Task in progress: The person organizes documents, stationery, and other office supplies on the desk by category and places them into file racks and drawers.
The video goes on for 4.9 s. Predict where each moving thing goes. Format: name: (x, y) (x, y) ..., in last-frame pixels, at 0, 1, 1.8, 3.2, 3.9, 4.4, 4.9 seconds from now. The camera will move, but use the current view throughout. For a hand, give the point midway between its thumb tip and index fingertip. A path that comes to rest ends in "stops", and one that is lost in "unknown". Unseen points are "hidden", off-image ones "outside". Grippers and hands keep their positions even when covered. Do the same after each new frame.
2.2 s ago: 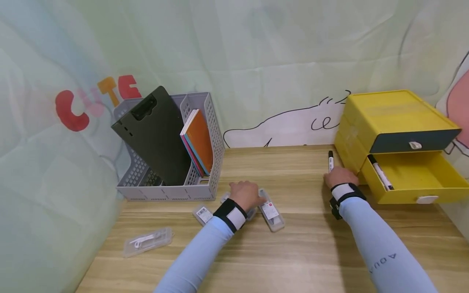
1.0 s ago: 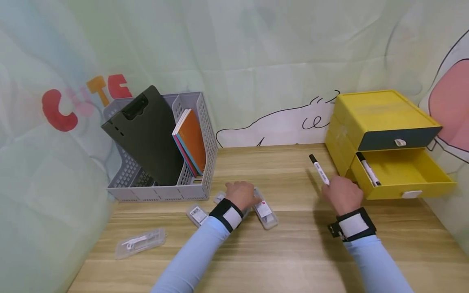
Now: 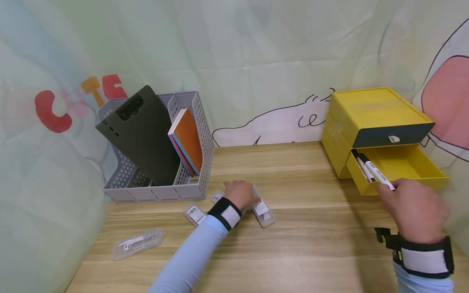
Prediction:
yellow middle drawer: (396, 171) (396, 171) (396, 172) (380, 155) stops
yellow bottom drawer: hidden hidden hidden (360, 171) (373, 173) (378, 182) (385, 190)
right hand: (374, 194) (384, 170) (398, 192) (364, 170) (362, 186) (372, 201) (383, 214)

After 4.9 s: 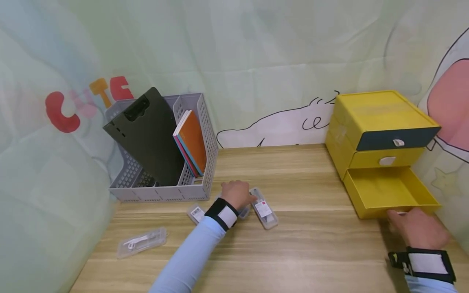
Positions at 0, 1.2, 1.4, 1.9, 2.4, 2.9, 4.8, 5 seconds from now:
clear case with red-marked label: (263, 209) (263, 209) (263, 210) (279, 209) (287, 208) (290, 206) (359, 189) (359, 189)
left hand: (242, 195) (248, 194) (249, 197) (257, 205) (270, 204) (272, 200) (252, 197) (251, 196)
right hand: (389, 218) (327, 194) (312, 199) (293, 207) (286, 215) (290, 212) (359, 202) (359, 200)

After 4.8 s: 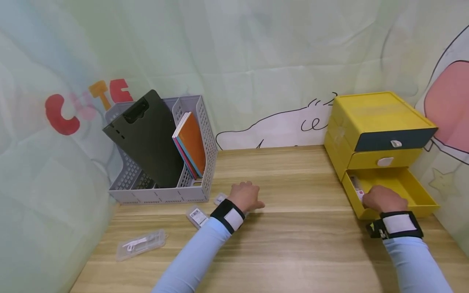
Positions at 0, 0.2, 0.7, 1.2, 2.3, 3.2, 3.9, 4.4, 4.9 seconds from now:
clear case with white compass: (141, 244) (141, 244) (141, 244) (141, 244) (177, 220) (256, 189) (277, 198) (279, 199) (283, 195)
left hand: (251, 199) (250, 197) (236, 191) (193, 207) (162, 221) (241, 195) (268, 200) (275, 197) (276, 189)
right hand: (357, 203) (358, 201) (323, 191) (313, 204) (312, 208) (302, 209) (286, 209) (284, 205) (282, 202)

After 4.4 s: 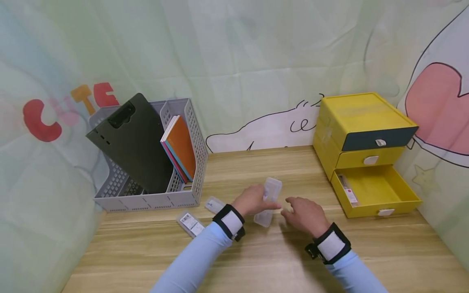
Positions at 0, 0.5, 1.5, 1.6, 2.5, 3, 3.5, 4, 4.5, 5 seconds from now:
clear case with white compass: (269, 201) (273, 196) (297, 186) (302, 186) (360, 185) (359, 186) (356, 185) (359, 188) stops
clear case with blue contents: (216, 206) (216, 206) (216, 206) (216, 206) (216, 206) (216, 206) (216, 206) (216, 206) (236, 216) (239, 207)
left hand: (265, 199) (266, 190) (249, 187) (244, 190) (240, 196) (238, 196) (231, 191) (216, 199) (221, 207) (227, 204)
right hand: (275, 206) (273, 204) (293, 197) (298, 195) (355, 200) (356, 197) (354, 201) (351, 200) (326, 189) (302, 194)

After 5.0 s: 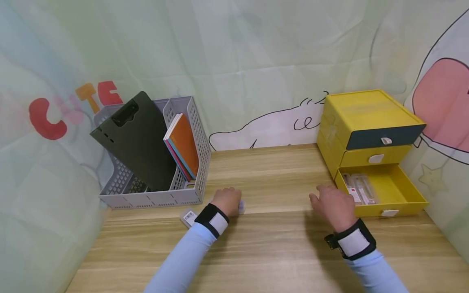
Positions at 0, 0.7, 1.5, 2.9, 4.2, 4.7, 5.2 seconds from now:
clear case with blue contents: (240, 207) (247, 203) (269, 200) (311, 184) (381, 180) (381, 185) (380, 189)
left hand: (229, 202) (247, 188) (256, 181) (241, 186) (235, 192) (234, 193) (226, 193)
right hand: (305, 192) (296, 201) (272, 203) (307, 192) (377, 191) unknown

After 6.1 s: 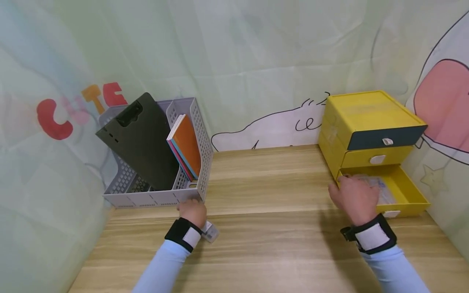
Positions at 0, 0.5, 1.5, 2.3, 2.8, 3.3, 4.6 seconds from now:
clear case with barcode label: (207, 230) (234, 204) (269, 199) (274, 201) (275, 203) (268, 217) (273, 201)
left hand: (192, 210) (216, 209) (250, 207) (261, 208) (261, 199) (263, 187) (256, 180)
right hand: (325, 185) (311, 192) (278, 201) (271, 202) (270, 200) (264, 210) (264, 206)

